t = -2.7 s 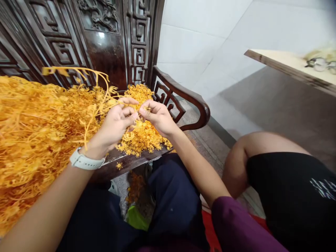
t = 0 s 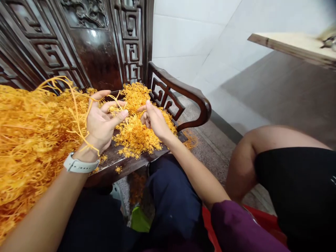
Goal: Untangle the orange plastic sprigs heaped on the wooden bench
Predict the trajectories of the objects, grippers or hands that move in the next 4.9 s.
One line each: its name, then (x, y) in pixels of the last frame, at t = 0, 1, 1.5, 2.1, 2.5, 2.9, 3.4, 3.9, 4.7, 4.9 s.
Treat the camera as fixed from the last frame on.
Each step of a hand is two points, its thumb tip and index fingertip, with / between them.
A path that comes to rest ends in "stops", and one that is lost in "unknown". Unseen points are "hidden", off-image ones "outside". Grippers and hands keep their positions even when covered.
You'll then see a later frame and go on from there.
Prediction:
orange plastic sprig with curved stem: (78, 105) (103, 98) (102, 107) (112, 109) (110, 109) (114, 113) (121, 120) (131, 112) (136, 105) (123, 98)
left hand: (131, 112)/(109, 93) (136, 123)/(122, 100) (134, 128)/(122, 102) (138, 131)/(130, 107) (138, 132)/(130, 104) (134, 136)/(133, 108) (142, 134)/(135, 112) (143, 124)/(134, 124) (142, 127)/(137, 131) (124, 113)/(121, 118)
right hand: (143, 100)/(140, 113) (138, 109)/(141, 115) (133, 114)/(139, 119) (137, 114)/(141, 123) (147, 105)/(149, 110) (137, 122)/(141, 117) (133, 127)/(141, 125) (141, 119)/(141, 119) (148, 120)/(146, 119) (156, 110)/(154, 111)

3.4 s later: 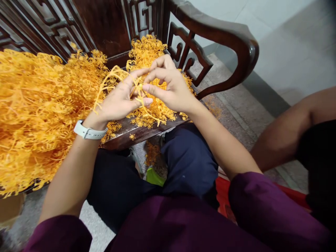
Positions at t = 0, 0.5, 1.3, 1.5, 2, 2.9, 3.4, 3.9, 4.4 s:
orange plastic sprig with curved stem: (126, 80) (135, 66) (140, 50) (121, 41) (88, 51) (116, 60) (124, 68) (102, 18) (108, 64)
left hand: (152, 98)/(143, 71) (151, 83)/(141, 85) (149, 83)/(143, 91) (125, 64)/(124, 75) (111, 57)/(110, 53) (127, 74)/(117, 68) (135, 83)/(121, 72) (125, 75)/(109, 65) (104, 51)/(120, 50)
right hand: (140, 88)/(150, 87) (148, 73)/(150, 79) (155, 70)/(154, 74) (166, 53)/(165, 62) (158, 74)/(158, 71) (132, 91)/(136, 91) (139, 97)/(142, 99) (133, 125)/(133, 127) (153, 79)/(157, 73)

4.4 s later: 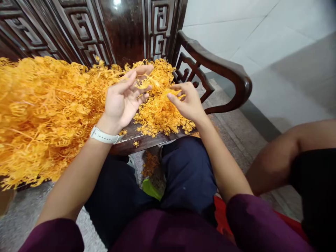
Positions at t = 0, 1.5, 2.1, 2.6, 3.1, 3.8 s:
orange plastic sprig with curved stem: (138, 80) (126, 70) (144, 96) (144, 117) (163, 97) (152, 118)
left hand: (138, 71)/(149, 72) (141, 79)/(127, 68) (145, 95)/(144, 89) (156, 135)/(155, 138) (119, 103)/(128, 91) (165, 116)/(151, 130)
right hand: (167, 95)/(170, 91) (156, 146)/(156, 145) (168, 102)/(167, 95) (165, 99)/(161, 95) (178, 89)/(179, 87) (158, 106)/(159, 105)

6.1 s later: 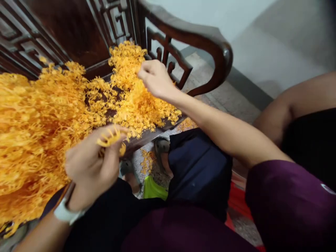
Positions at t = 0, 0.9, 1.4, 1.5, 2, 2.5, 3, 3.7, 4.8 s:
orange plastic sprig with curved stem: (112, 140) (128, 141) (131, 128) (132, 127) (156, 149) (118, 131) (114, 128) (115, 127) (99, 128)
left hand: (123, 134)/(126, 128) (138, 125)/(143, 127) (135, 127)/(132, 142) (132, 125)/(128, 141) (147, 147)/(150, 149) (118, 109)/(126, 110) (115, 108)/(117, 110) (113, 109)/(114, 109) (93, 94)/(84, 105)
right hand: (136, 77)/(146, 82) (127, 121)/(137, 116) (131, 111)/(138, 114) (131, 110)/(136, 112) (151, 71)/(151, 70) (133, 88)/(139, 97) (124, 119)/(128, 120) (114, 123)/(121, 113) (112, 200)/(115, 211)

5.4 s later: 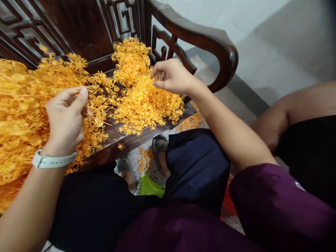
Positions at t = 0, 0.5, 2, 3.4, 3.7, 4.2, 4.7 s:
orange plastic sprig with curved stem: (92, 109) (101, 115) (151, 122) (119, 159) (167, 99) (175, 84) (142, 68)
left hand: (90, 89)/(88, 89) (99, 94)/(97, 93) (134, 104)/(119, 98) (144, 93)/(137, 92) (143, 112)/(141, 113) (148, 137)/(144, 139) (165, 89)/(155, 82)
right hand: (156, 85)/(151, 81) (148, 96)/(146, 95) (130, 99)/(137, 96) (116, 164)/(120, 166) (153, 75)/(156, 77) (162, 57)/(164, 67) (129, 40)/(130, 38)

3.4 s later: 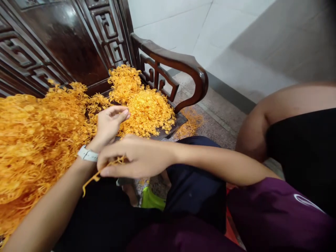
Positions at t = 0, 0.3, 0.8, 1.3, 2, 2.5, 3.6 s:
orange plastic sprig with curved stem: (105, 170) (148, 115) (153, 103) (122, 96) (118, 95) (85, 101) (105, 121)
left hand: (131, 110)/(126, 110) (133, 126)/(132, 127) (140, 149)/(137, 151) (142, 109)/(137, 103) (124, 113)/(120, 126) (105, 103)/(98, 121) (117, 122)/(118, 127)
right hand: (101, 174)/(106, 176) (134, 98)/(136, 100) (139, 85)/(143, 91) (107, 82)/(110, 79) (102, 79)/(113, 82) (109, 97)/(113, 97) (102, 109)/(122, 110)

